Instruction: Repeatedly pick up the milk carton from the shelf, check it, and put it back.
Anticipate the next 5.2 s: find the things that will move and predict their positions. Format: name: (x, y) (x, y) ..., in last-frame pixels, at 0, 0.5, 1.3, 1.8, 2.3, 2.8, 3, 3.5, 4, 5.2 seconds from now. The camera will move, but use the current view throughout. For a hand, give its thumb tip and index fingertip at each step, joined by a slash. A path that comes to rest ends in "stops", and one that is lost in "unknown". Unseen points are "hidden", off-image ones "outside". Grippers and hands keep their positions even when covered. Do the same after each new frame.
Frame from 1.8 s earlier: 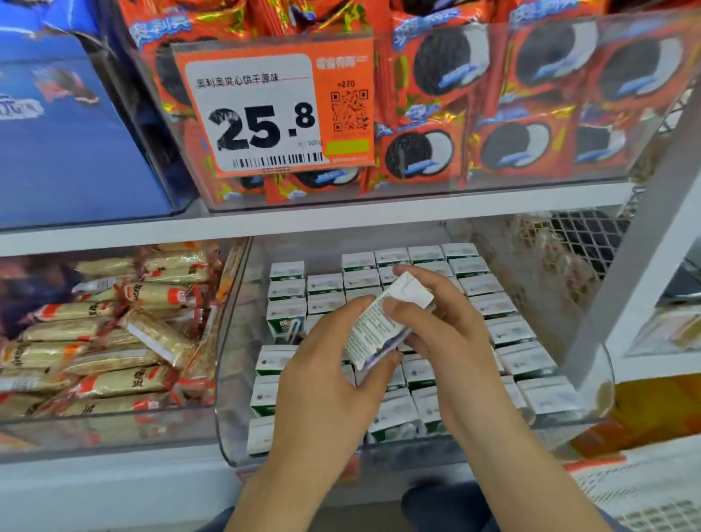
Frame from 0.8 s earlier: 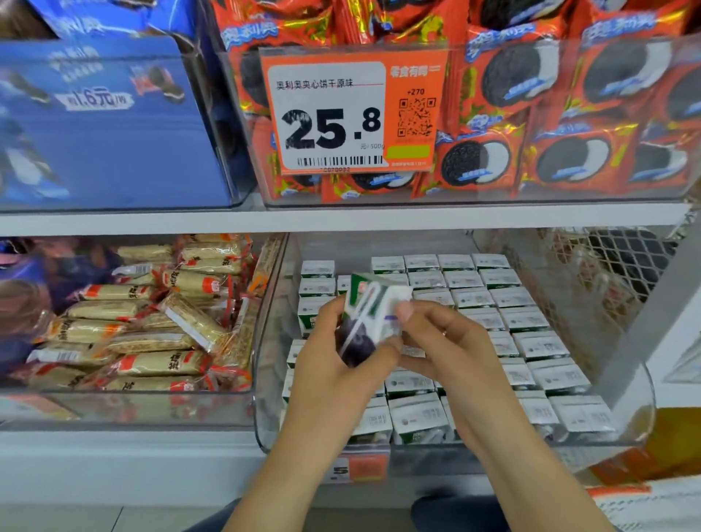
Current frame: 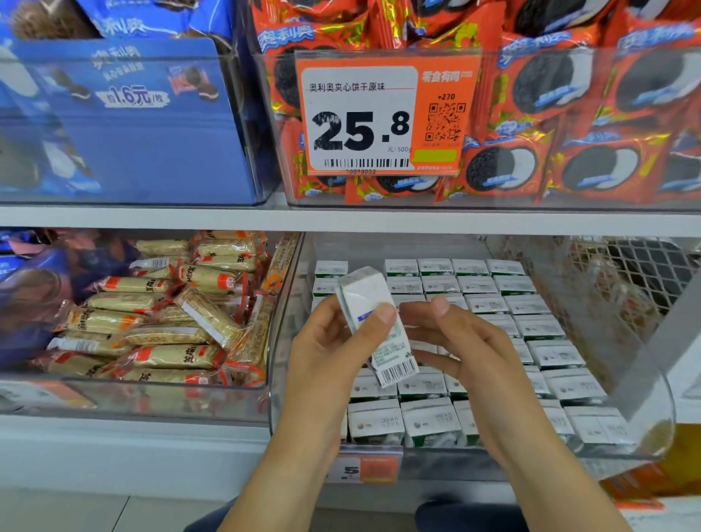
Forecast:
small white and green drink carton with grape picture: (377, 326) (369, 300) (423, 321) (432, 300) (390, 323) (420, 317) (419, 287) (372, 253) (365, 273) (365, 273)
small white and green drink carton with grape picture: (366, 284) (366, 284) (366, 284) (366, 284) (366, 284) (366, 284) (366, 284) (366, 284) (366, 284) (402, 290)
left hand: (398, 319)/(383, 292) (339, 295)/(364, 282) (374, 306)/(403, 326) (390, 324)/(388, 286) (376, 317)/(368, 270) (367, 312)/(361, 268) (325, 313)/(283, 264) (326, 311)/(286, 261) (327, 308)/(285, 258) (323, 304)/(301, 260)
right hand: (432, 300)/(397, 306) (365, 352)/(399, 300) (399, 335)/(441, 284) (483, 295)/(447, 312) (416, 331)/(413, 297) (418, 341)/(435, 296) (420, 308)/(439, 276) (368, 262)/(376, 244) (368, 272)/(368, 265) (438, 259)/(427, 267)

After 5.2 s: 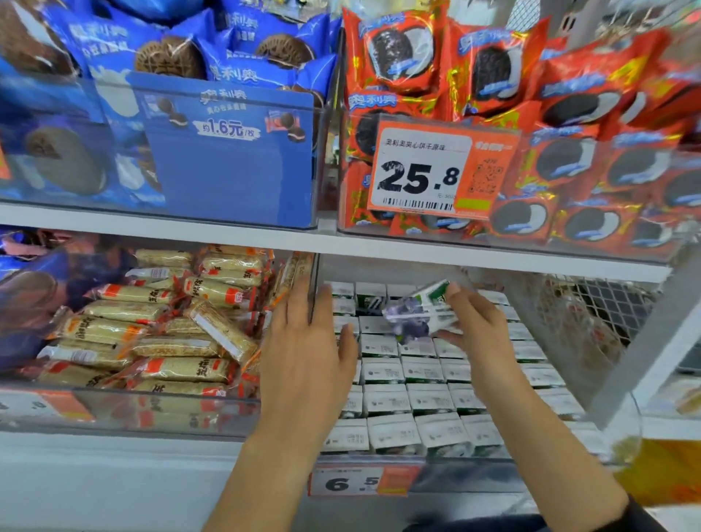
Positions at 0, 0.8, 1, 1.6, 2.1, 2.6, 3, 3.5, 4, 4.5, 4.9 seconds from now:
small white and green drink carton with grape picture: (422, 313) (455, 363) (453, 363) (446, 343) (463, 344) (442, 350) (453, 349) (465, 336) (419, 340) (418, 343) (430, 342)
left hand: (350, 322)/(329, 280) (458, 396)/(454, 328) (453, 395)/(451, 330) (461, 373)/(442, 324) (464, 396)/(452, 326) (436, 394)/(443, 331) (454, 382)/(452, 337) (464, 389)/(437, 347) (439, 359)/(408, 317) (436, 341)/(399, 308) (392, 330)/(399, 304)
right hand: (449, 287)/(439, 293) (457, 329)/(444, 339) (462, 325)/(442, 338) (440, 354)/(427, 311) (442, 377)/(450, 308) (421, 389)/(440, 312) (439, 365)/(457, 304) (477, 329)/(455, 304) (442, 347)/(423, 332) (398, 386)/(409, 339) (433, 351)/(408, 337)

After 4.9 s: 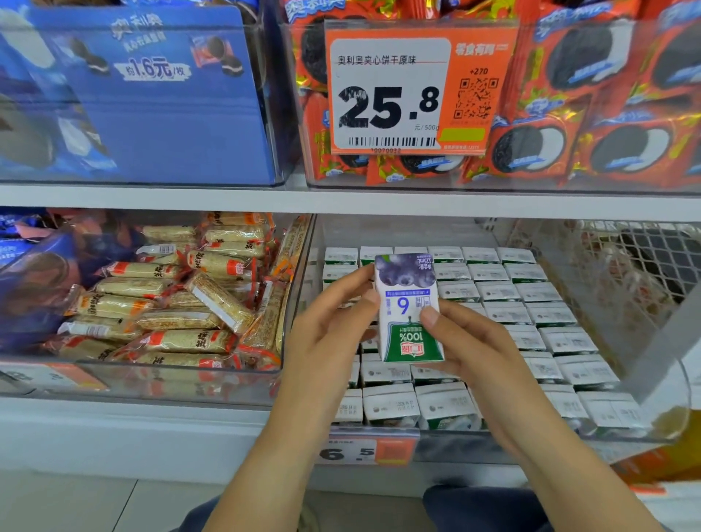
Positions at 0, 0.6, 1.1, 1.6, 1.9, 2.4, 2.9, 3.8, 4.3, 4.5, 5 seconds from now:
small white and green drink carton with grape picture: (409, 307) (408, 300) (403, 310) (423, 287) (400, 249) (375, 252) (376, 271) stops
small white and green drink carton with grape picture: (377, 289) (377, 289) (377, 289) (377, 289) (377, 289) (377, 289) (377, 289) (386, 268) (428, 306) (428, 320) (422, 321)
left hand: (379, 295)/(388, 265) (363, 273)/(398, 304) (384, 306)/(414, 292) (339, 290)/(326, 261) (343, 297)/(303, 249) (345, 295)/(301, 245) (346, 295)/(303, 244) (345, 295)/(304, 243) (422, 322)/(407, 271) (451, 361)/(430, 281) (439, 356)/(427, 283)
right hand: (422, 317)/(398, 302) (417, 333)/(419, 288) (452, 301)/(441, 268) (438, 289)/(450, 262) (402, 248)/(407, 223) (361, 257)/(355, 223) (378, 286)/(376, 268) (399, 259)/(406, 246) (456, 275)/(429, 285) (449, 285)/(433, 290) (445, 289)/(430, 283)

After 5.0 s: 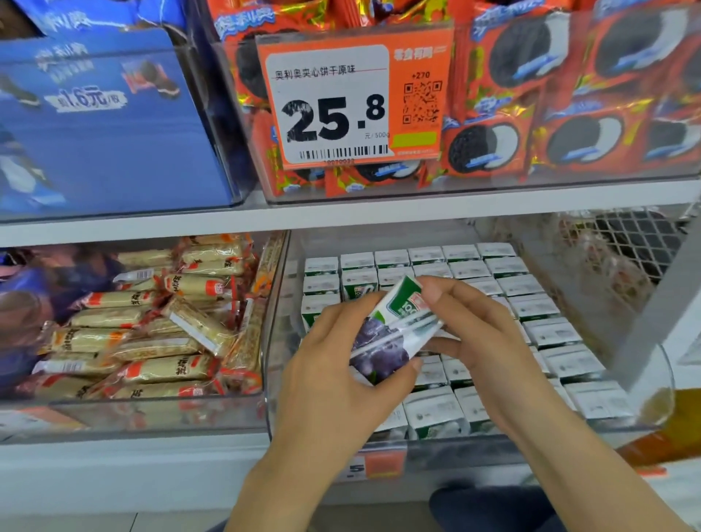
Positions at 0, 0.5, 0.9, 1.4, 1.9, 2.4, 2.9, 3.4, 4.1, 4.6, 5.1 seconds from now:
small white and green drink carton with grape picture: (394, 331) (398, 318) (400, 314) (399, 315) (389, 300) (372, 317) (354, 313) (374, 304) (387, 301) (371, 318) (387, 301)
left hand: (418, 364)/(399, 291) (419, 363)/(410, 298) (423, 364)/(412, 302) (423, 366)/(399, 295) (401, 347)/(369, 295) (397, 340)/(361, 278) (381, 311)/(358, 290) (352, 320)/(348, 272) (341, 298)/(364, 276) (348, 304)/(362, 296) (332, 310)/(324, 267)
right hand: (417, 296)/(404, 290) (415, 327)/(390, 274) (401, 352)/(398, 273) (403, 352)/(398, 272) (412, 332)/(408, 261) (388, 348)/(366, 316) (353, 360)/(365, 306) (390, 325)/(371, 307) (394, 324)/(380, 304) (395, 341)/(381, 291) (414, 296)/(398, 281)

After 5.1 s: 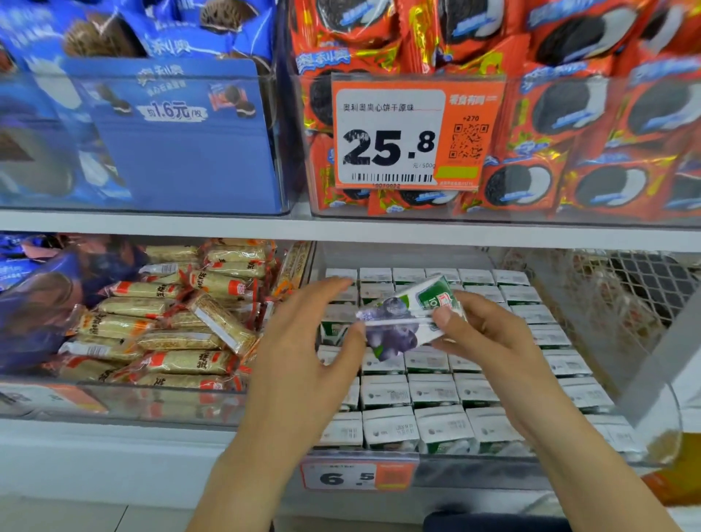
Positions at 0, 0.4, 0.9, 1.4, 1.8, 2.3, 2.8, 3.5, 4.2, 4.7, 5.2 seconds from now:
small white and green drink carton with grape picture: (409, 317) (387, 285) (378, 306) (374, 311) stops
small white and green drink carton with grape picture: hidden (378, 334) (378, 334) (378, 334) (377, 326) (441, 341) (432, 359) (420, 340) (407, 339) (398, 327) (424, 326)
left hand: (360, 320)/(356, 280) (341, 331)/(294, 277) (342, 337)/(294, 278) (341, 338)/(295, 280) (341, 336)/(295, 279) (376, 323)/(375, 283) (455, 406)/(446, 327) (438, 384)/(428, 315) (425, 379)/(413, 314) (419, 355)/(396, 301) (422, 364)/(405, 307)
right hand: (439, 315)/(423, 299) (391, 282)/(389, 247) (378, 312)/(371, 281) (363, 335)/(371, 313) (356, 329)/(373, 314) (464, 298)/(453, 320) (456, 314)/(437, 337) (444, 333)/(423, 305) (430, 332)/(419, 303) (410, 344)/(397, 299) (434, 307)/(414, 304)

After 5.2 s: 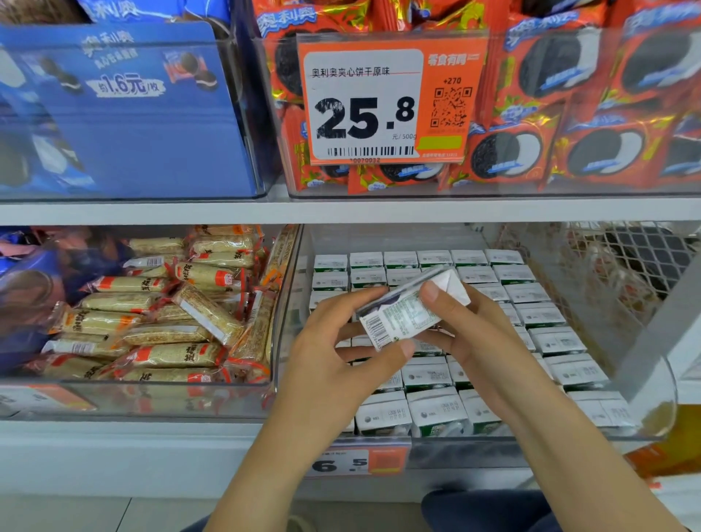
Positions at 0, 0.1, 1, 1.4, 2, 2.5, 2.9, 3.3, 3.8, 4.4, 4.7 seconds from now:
small white and green drink carton with grape picture: (412, 308) (406, 298) (398, 297) (374, 303) (401, 310) (404, 278) (365, 297) (369, 308) (354, 318) stops
small white and green drink carton with grape picture: (373, 345) (373, 345) (373, 345) (373, 345) (373, 345) (373, 345) (373, 345) (373, 345) (373, 345) (370, 344) (387, 316)
left hand: (411, 347)/(393, 289) (407, 339)/(394, 286) (392, 322)/(374, 285) (380, 313)/(362, 279) (403, 345)/(394, 289) (319, 318)/(300, 274) (331, 330)/(287, 271) (329, 331)/(285, 270) (330, 328)/(286, 267) (331, 330)/(287, 269) (328, 331)/(288, 273)
right hand: (422, 288)/(403, 286) (420, 289)/(402, 281) (425, 297)/(411, 290) (407, 309)/(396, 300) (466, 266)/(398, 314) (415, 266)/(420, 243) (361, 296)/(356, 253) (365, 318)/(356, 277) (359, 352)/(358, 330) (346, 350)/(348, 323) (391, 284)/(399, 282)

